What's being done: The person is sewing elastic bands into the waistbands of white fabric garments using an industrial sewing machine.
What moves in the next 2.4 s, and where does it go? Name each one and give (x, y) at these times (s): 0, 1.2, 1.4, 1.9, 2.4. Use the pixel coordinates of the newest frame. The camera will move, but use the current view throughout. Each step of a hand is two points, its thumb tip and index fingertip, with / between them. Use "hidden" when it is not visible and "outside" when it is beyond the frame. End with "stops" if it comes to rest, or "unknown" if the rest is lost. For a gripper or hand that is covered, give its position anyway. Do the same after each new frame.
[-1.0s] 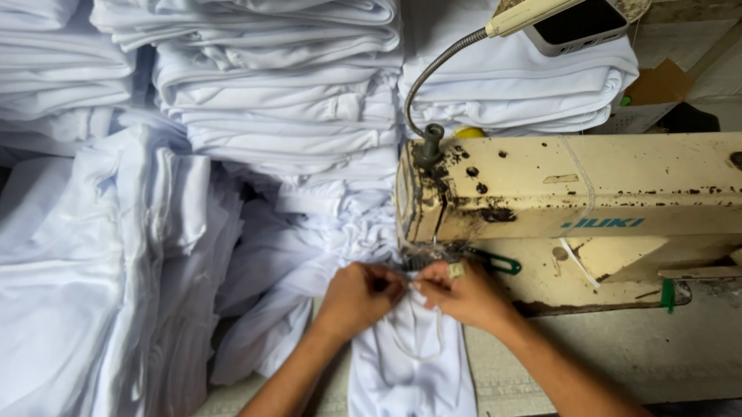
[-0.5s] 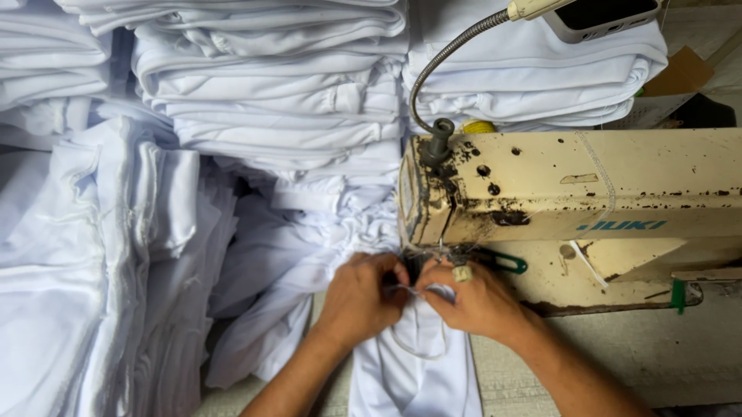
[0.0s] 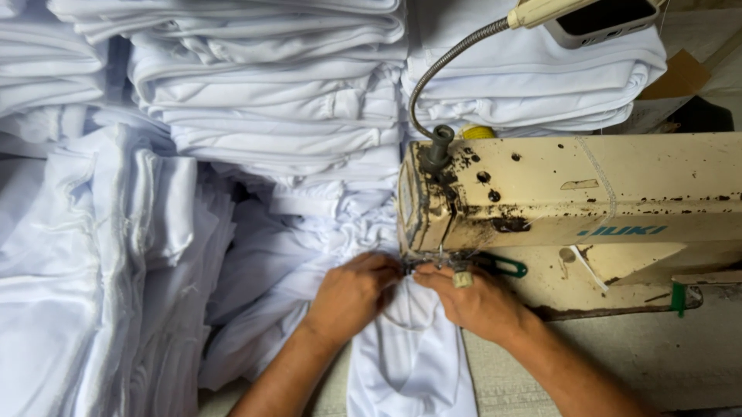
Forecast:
white fabric garment: (412, 353) (421, 372) (387, 367) (366, 351) (365, 339)
left hand: (393, 290)/(401, 276) (436, 312)/(425, 269) (415, 307)/(413, 290) (405, 298)/(418, 291) (349, 279)/(346, 239)
right hand: (439, 282)/(415, 275) (629, 283)/(623, 281) (496, 291)/(493, 268) (451, 287)/(460, 277) (473, 295)/(487, 252)

